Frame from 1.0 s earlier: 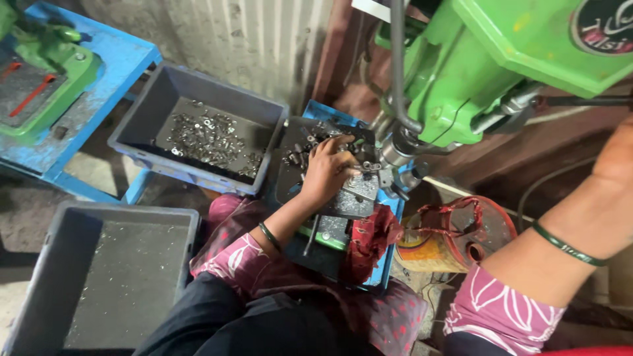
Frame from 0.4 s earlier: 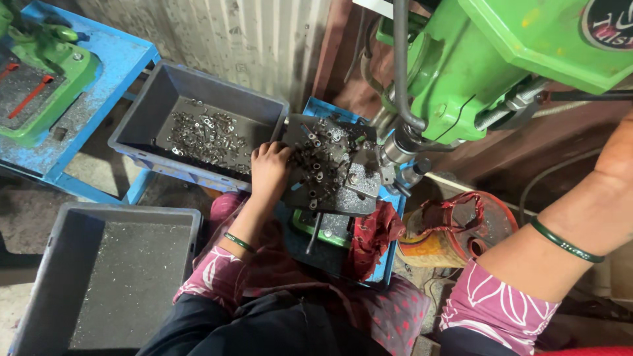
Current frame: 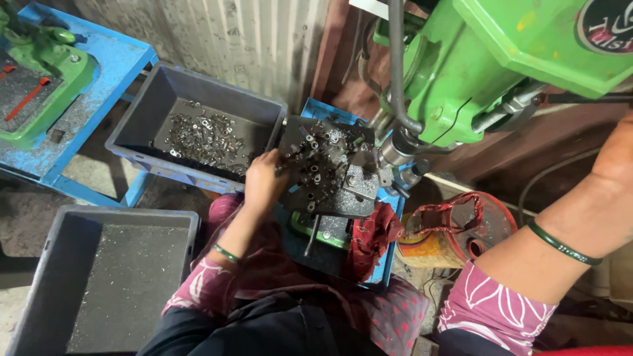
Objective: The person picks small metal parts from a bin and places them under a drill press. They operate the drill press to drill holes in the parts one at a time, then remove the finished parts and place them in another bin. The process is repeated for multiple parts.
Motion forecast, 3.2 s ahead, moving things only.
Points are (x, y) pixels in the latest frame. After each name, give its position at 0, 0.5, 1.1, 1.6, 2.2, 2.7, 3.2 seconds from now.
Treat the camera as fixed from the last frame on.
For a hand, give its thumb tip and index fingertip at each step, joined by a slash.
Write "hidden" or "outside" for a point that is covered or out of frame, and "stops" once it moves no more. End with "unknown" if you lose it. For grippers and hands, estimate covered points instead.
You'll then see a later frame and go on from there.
black drill press feed lever: (590, 98) (596, 99) (603, 100) (579, 139) (555, 162) (589, 121) (619, 84)
small metal ring part: hidden (331, 173) (365, 167) stops
left hand: (286, 169)/(280, 157) (324, 180)/(326, 167) (371, 174)/(365, 161) (373, 176)/(364, 163) (370, 176)/(364, 161) (363, 160)/(356, 163) (365, 174)/(363, 164)
right hand: outside outside outside outside/(622, 203) outside/(590, 235) outside outside

